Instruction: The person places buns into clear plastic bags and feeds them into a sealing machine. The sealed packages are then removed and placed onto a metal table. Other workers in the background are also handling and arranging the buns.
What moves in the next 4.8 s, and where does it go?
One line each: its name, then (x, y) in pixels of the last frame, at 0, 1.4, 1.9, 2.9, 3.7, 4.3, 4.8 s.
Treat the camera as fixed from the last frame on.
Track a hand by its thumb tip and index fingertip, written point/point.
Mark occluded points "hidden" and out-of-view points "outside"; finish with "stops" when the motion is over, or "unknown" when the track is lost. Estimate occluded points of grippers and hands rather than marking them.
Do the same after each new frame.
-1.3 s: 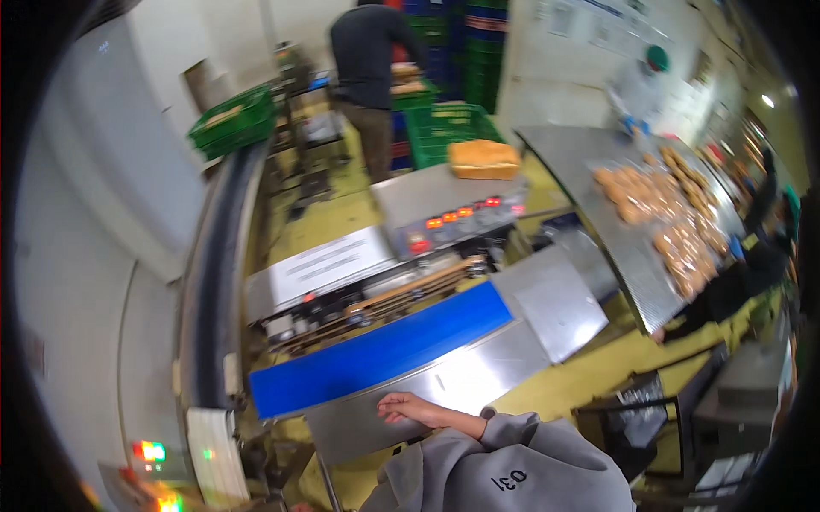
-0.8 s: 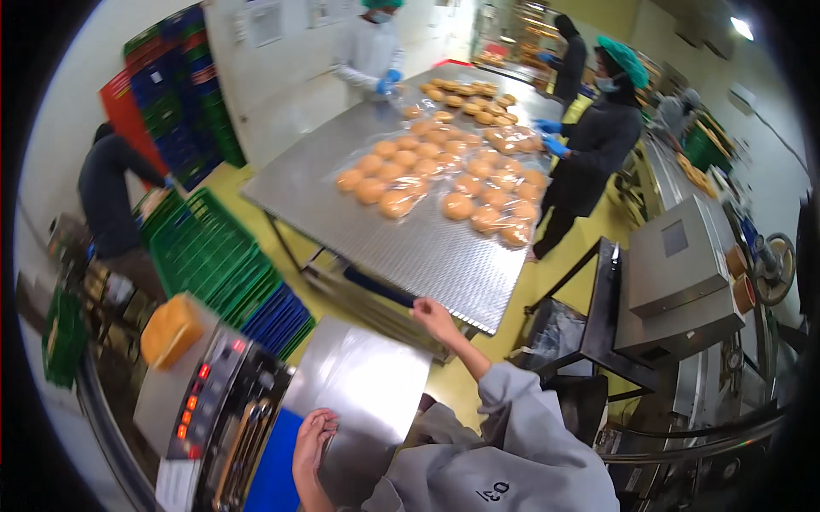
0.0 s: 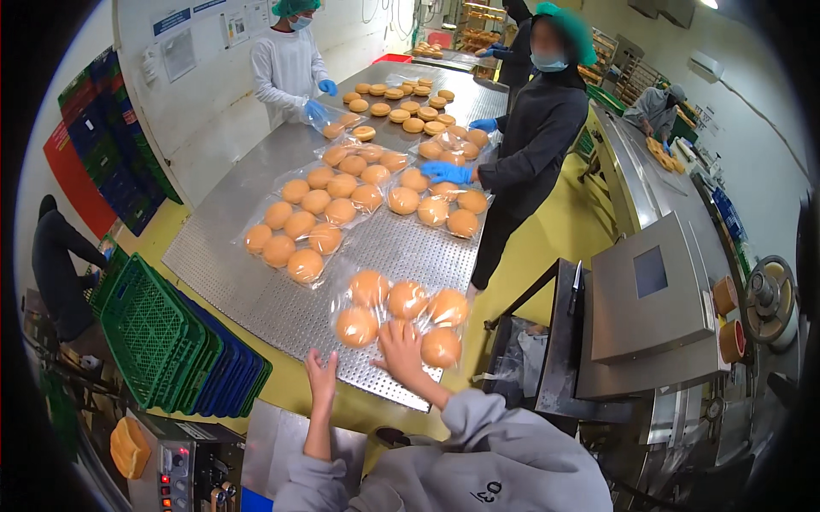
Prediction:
clear bag of six buns: (402, 320) (317, 448) (302, 475) (284, 482) outside outside outside
left hand: (333, 356)/(322, 351) (250, 435)/(257, 433) (245, 470)/(250, 466) (241, 483)/(241, 481) outside outside outside
right hand: (376, 361)/(384, 330) (290, 371)/(292, 370) (250, 405)/(254, 410) (248, 405)/(251, 410) (236, 452)/(239, 452) outside outside

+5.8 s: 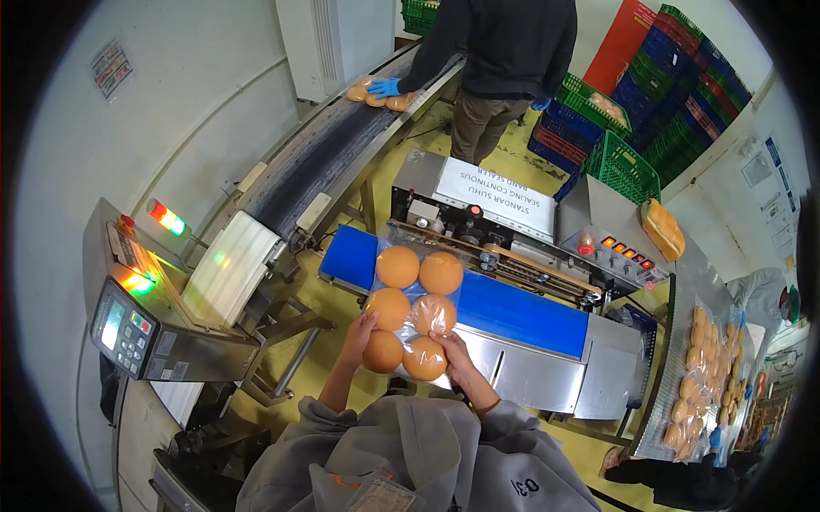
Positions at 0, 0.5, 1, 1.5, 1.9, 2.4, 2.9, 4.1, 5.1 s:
clear bag of six buns: (411, 311) (343, 345) (186, 433) hidden hidden hidden hidden (556, 159) (556, 159)
clear bag of six buns: (684, 415) (684, 415) (684, 415) (684, 415) (684, 415) (675, 419) (656, 408) (611, 368) (605, 373)
left hand: (376, 314)/(380, 319) (325, 371)/(327, 362) (183, 418)/(180, 416) (330, 381)/(337, 387) (539, 372)/(539, 373) (643, 387)/(634, 389) (653, 363)/(649, 365) (590, 310)/(588, 313) (581, 317)/(580, 318)
right hand: (435, 333)/(435, 331) (380, 354)/(379, 350) (400, 355)/(397, 354) (493, 352)/(490, 350) (660, 380)/(663, 383) (658, 414)/(666, 414) (662, 365)/(660, 367) (635, 322)/(632, 321) (627, 325)/(624, 324)

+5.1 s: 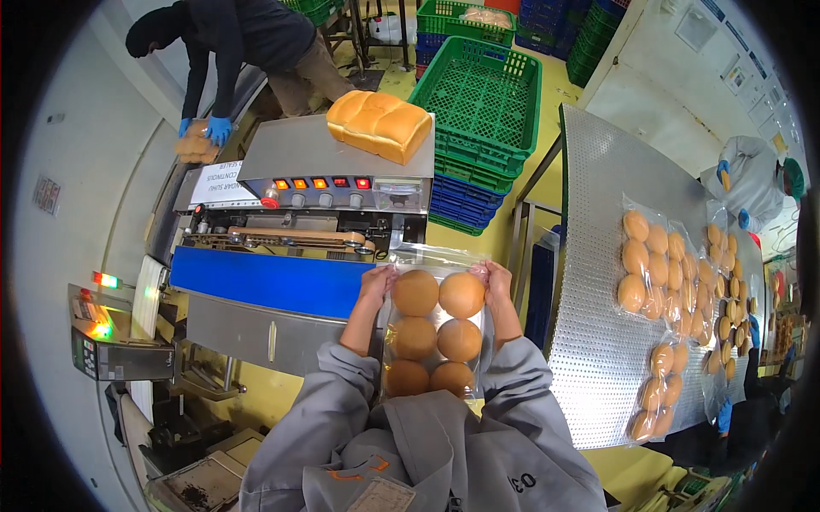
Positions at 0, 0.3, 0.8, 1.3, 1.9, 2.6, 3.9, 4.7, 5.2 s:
clear bag of six buns: (436, 337) (416, 332) (379, 320) (326, 319) (262, 309) (215, 300) (161, 379) hidden hidden
left hand: (392, 267)/(394, 267) (371, 257)/(373, 258) (333, 254)/(336, 254) (303, 296)/(309, 293) (261, 321)/(269, 319) (216, 310)/(227, 309) (167, 395)/(173, 389) (197, 353)/(206, 352) (295, 308)/(303, 304)
right hand: (487, 261)/(481, 261) (473, 256)/(467, 258) (431, 240)/(427, 244) (383, 308)/(394, 303) (300, 330)/(304, 325) (256, 319)/(260, 315) (202, 332)/(204, 333) (249, 314)/(250, 313) (531, 318)/(534, 317)

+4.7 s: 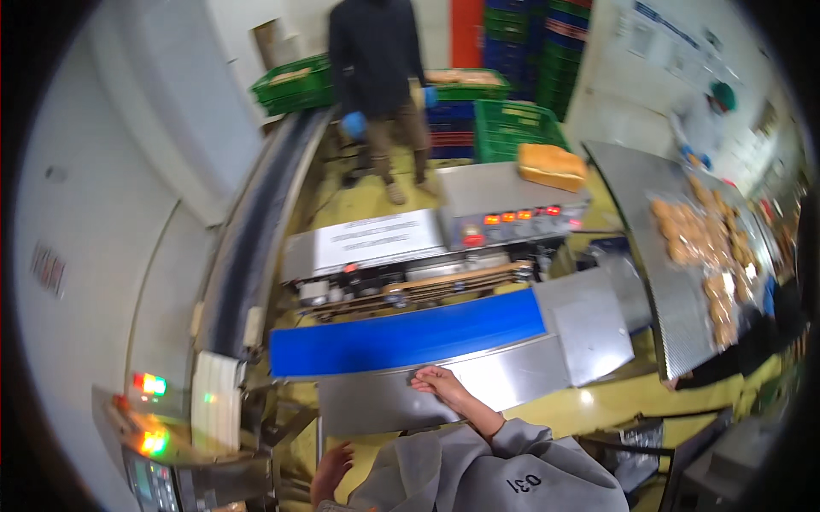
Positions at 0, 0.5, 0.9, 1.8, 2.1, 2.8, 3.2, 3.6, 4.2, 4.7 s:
clear bag of six buns: (676, 230) (676, 230) (676, 227) (666, 321) (608, 324) (583, 326) (582, 325) (559, 328) (522, 335) (483, 348)
left hand: (342, 446)/(350, 444) (484, 345)/(484, 341) (568, 323)/(567, 323) (634, 280)/(637, 286) (565, 273)/(571, 278) (530, 283)/(532, 284) (525, 289)/(525, 290) (498, 291)/(499, 292) (463, 312)/(459, 313) (450, 364)/(446, 362)
right hand: (421, 375)/(417, 375) (633, 288)/(633, 288) (666, 247)/(675, 237) (662, 278)/(664, 277) (609, 278)/(606, 276) (588, 263)/(584, 266) (588, 265)/(585, 267) (567, 262)/(563, 265) (547, 281)/(548, 286) (507, 359)/(502, 355)

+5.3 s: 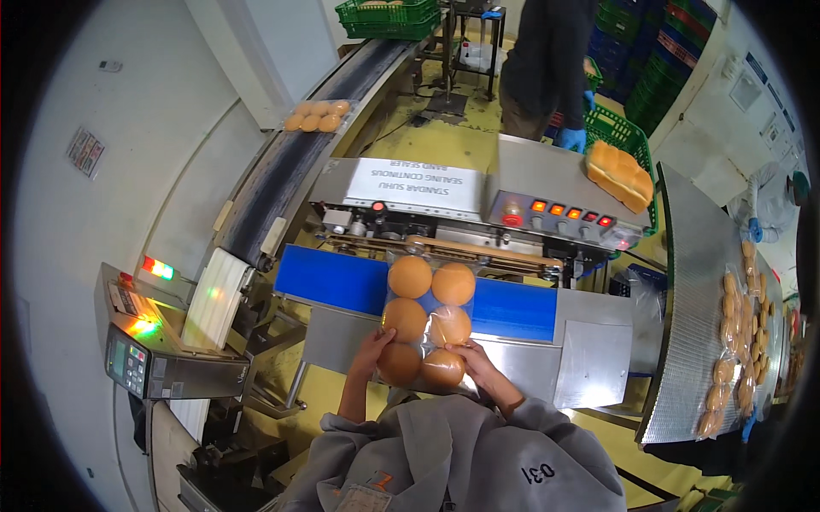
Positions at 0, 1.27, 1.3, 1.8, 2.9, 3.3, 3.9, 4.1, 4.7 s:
clear bag of six buns: (427, 323) (335, 320) (333, 321) (273, 395) hidden hidden (285, 225) stops
clear bag of six buns: (719, 397) (719, 397) (719, 397) (719, 397) (719, 397) (687, 386) (659, 400) (661, 393) (638, 374)
left hand: (393, 331)/(395, 332) (309, 336)/(314, 336) (306, 337)/(311, 337) (261, 410)/(271, 407) (450, 370)/(459, 369) (604, 346)/(605, 349) (653, 344)/(665, 339) (639, 323)/(641, 316) (646, 313)/(642, 317)
right hand: (450, 347)/(449, 340) (357, 336)/(360, 332) (354, 337)/(357, 332) (318, 363)/(319, 364) (533, 344)/(528, 344) (682, 368)/(694, 370) (654, 394)/(668, 392) (658, 391)/(669, 390) (664, 326)/(664, 324)

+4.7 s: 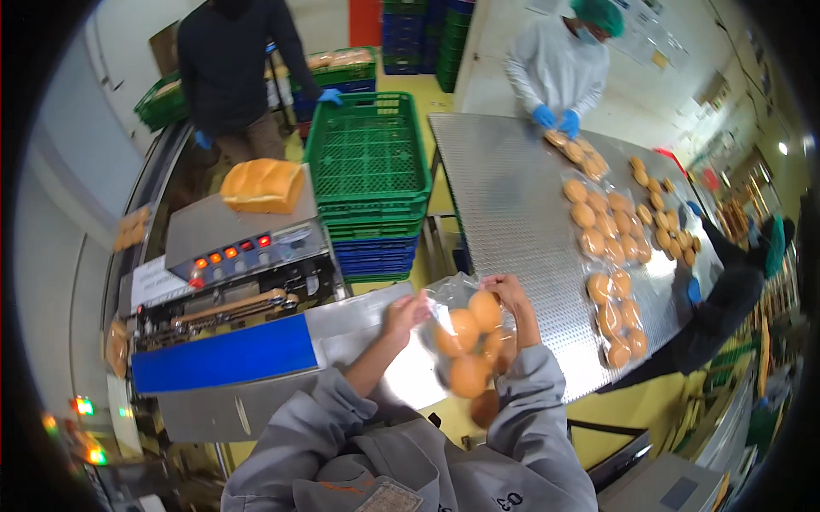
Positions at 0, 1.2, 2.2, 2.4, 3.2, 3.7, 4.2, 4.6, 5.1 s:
clear bag of six buns: (477, 352) (349, 354) (324, 354) (313, 353) (244, 374) (205, 385) (176, 387) (145, 391) (127, 398)
left hand: (421, 294)/(425, 298) (324, 298)/(331, 299) (304, 306)/(307, 306) (289, 310)/(292, 310) (251, 366)/(247, 358) (225, 392)/(234, 391) (199, 395)/(206, 396) (179, 396)/(189, 395) (166, 402)/(172, 405)
right hand: (484, 288)/(485, 285) (408, 268)/(404, 272) (395, 269)/(389, 276) (376, 269)/(371, 275) (321, 353)/(328, 350) (264, 391)/(268, 385) (233, 395)/(235, 394) (207, 396)/(213, 398) (191, 400)/(197, 400)

